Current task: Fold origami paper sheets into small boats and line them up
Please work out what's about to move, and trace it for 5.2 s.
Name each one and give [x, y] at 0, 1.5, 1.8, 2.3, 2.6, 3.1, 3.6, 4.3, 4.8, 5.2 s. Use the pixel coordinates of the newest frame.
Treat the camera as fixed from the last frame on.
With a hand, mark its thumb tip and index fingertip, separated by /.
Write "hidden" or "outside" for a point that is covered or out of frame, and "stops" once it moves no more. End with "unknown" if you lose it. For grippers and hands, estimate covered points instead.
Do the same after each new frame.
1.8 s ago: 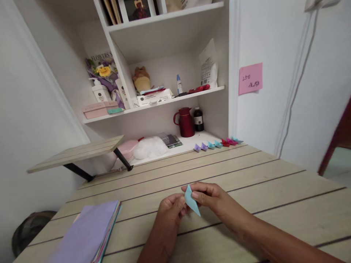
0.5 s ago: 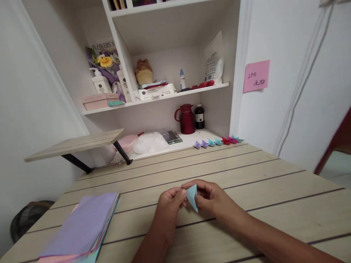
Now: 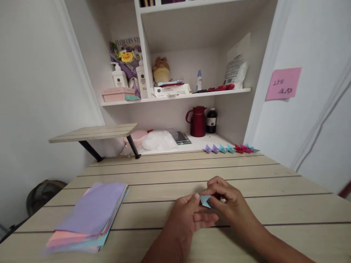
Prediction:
light blue folded origami paper: [206, 201] [195, 194] [195, 196] [191, 195] [186, 197] [193, 188] [205, 201] [196, 195] [198, 189] [196, 189]
left hand: [199, 191]/[207, 199] [190, 187]/[193, 192] [194, 187]/[194, 198] [201, 190]/[202, 197] [197, 189]/[200, 196] [195, 187]/[197, 196] [200, 196]/[201, 188] [194, 191]/[193, 193] [204, 199]/[200, 201] [198, 193]/[192, 187]
right hand: [206, 195]/[201, 199] [195, 202]/[196, 208] [195, 201]/[198, 209] [196, 198]/[196, 216] [192, 196]/[193, 213] [195, 190]/[193, 203] [207, 201]/[213, 218] [201, 193]/[200, 195] [202, 185]/[208, 201] [201, 190]/[205, 203]

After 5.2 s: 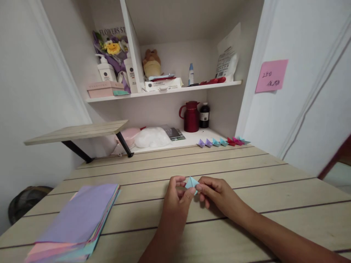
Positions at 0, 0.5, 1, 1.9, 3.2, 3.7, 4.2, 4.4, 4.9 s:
light blue folded origami paper: [191, 184] [189, 188] [194, 190] [195, 197] [194, 196] [195, 197] [195, 191] [194, 193] [194, 194]
left hand: [193, 188]/[187, 183] [188, 188]/[191, 192] [188, 191]/[189, 183] [189, 193]/[192, 195] [189, 193]/[192, 195] [189, 194]/[193, 195] [178, 184]/[181, 185] [189, 190]/[192, 187] [188, 192]/[192, 195]
right hand: [196, 185]/[200, 198] [196, 187]/[193, 180] [198, 187]/[198, 192] [199, 194]/[196, 196] [198, 192]/[196, 194] [197, 193]/[196, 196] [202, 187]/[201, 190] [198, 190]/[198, 193] [197, 192]/[195, 195]

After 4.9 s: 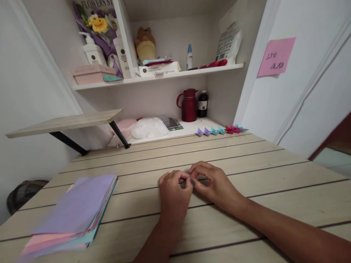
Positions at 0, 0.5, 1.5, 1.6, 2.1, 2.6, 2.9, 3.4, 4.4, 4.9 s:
light blue folded origami paper: [192, 182] [187, 182] [187, 185] [187, 185] [188, 185] [184, 183] [186, 184] [184, 184] [188, 187] [190, 188]
left hand: [186, 181]/[191, 183] [174, 182]/[178, 179] [175, 181]/[180, 180] [176, 181]/[181, 180] [180, 186]/[185, 181] [179, 187]/[183, 183] [182, 191]/[184, 188] [185, 189]/[188, 185] [184, 187]/[188, 189] [185, 185]/[190, 188]
right hand: [196, 180]/[194, 183] [200, 177]/[198, 179] [196, 185]/[192, 185] [196, 184]/[192, 184] [195, 186]/[191, 188] [190, 190]/[186, 190] [193, 189]/[188, 189] [191, 189]/[186, 191] [194, 190]/[191, 183] [198, 177]/[196, 175]

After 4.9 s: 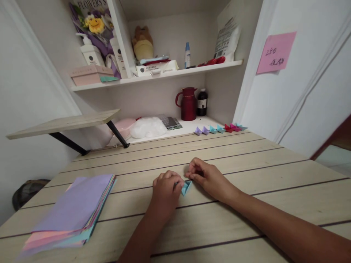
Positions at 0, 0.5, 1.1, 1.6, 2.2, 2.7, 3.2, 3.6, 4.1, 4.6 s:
light blue folded origami paper: [186, 187] [185, 187] [184, 182] [184, 183] [185, 185] [185, 182] [185, 177] [185, 177] [182, 180] [184, 180]
left hand: [181, 183]/[186, 187] [183, 187]/[185, 188] [186, 195]/[183, 180] [181, 197]/[179, 171] [182, 192]/[186, 186] [182, 191]/[183, 186] [181, 181]/[179, 183] [181, 179]/[182, 182] [185, 185]/[187, 185] [186, 186]/[185, 182]
right hand: [194, 176]/[191, 174] [187, 188]/[190, 188] [193, 187]/[188, 177] [197, 185]/[184, 165] [194, 186]/[188, 184] [192, 180]/[195, 181] [191, 176]/[196, 177] [189, 178]/[193, 176] [189, 179]/[194, 179] [188, 176]/[194, 177]

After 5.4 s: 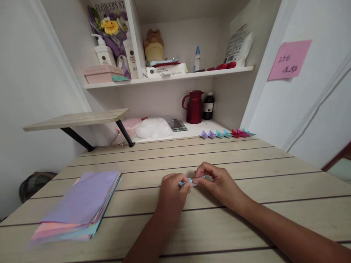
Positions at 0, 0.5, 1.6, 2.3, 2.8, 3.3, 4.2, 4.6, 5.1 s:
light blue folded origami paper: [189, 182] [188, 182] [188, 178] [190, 178] [192, 176] [189, 178] [194, 178] stops
left hand: [191, 185]/[192, 192] [187, 185]/[185, 183] [186, 184]/[186, 180] [186, 182]/[188, 183] [187, 181]/[187, 186] [186, 181]/[186, 180] [188, 178]/[191, 184] [191, 179]/[193, 173] [192, 181]/[194, 178]
right hand: [194, 180]/[198, 181] [194, 180]/[196, 182] [196, 175]/[198, 179] [197, 174]/[198, 177] [193, 177]/[192, 170] [193, 177]/[198, 178] [194, 178]/[195, 180] stops

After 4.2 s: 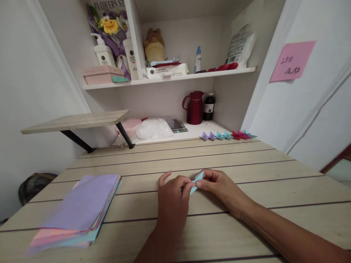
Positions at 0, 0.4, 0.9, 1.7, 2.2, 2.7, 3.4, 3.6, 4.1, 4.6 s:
light blue folded origami paper: [195, 183] [198, 183] [197, 183] [179, 175] [185, 175] [197, 185] [191, 177] [193, 177] [190, 177] [183, 174]
left hand: [189, 182]/[193, 189] [192, 183]/[195, 178] [193, 185]/[195, 183] [181, 174]/[182, 176] [188, 174]/[190, 187] [200, 183]/[198, 191] [193, 178]/[196, 185] [194, 179]/[197, 186] [192, 179]/[196, 183] [181, 177]/[182, 178]
right hand: [195, 182]/[196, 184] [199, 183]/[196, 186] [199, 183]/[196, 185] [205, 165]/[196, 184] [202, 179]/[191, 193] [200, 179]/[201, 196] [192, 191]/[190, 198] [192, 189]/[194, 200] [189, 191]/[191, 198] [202, 174]/[198, 161]

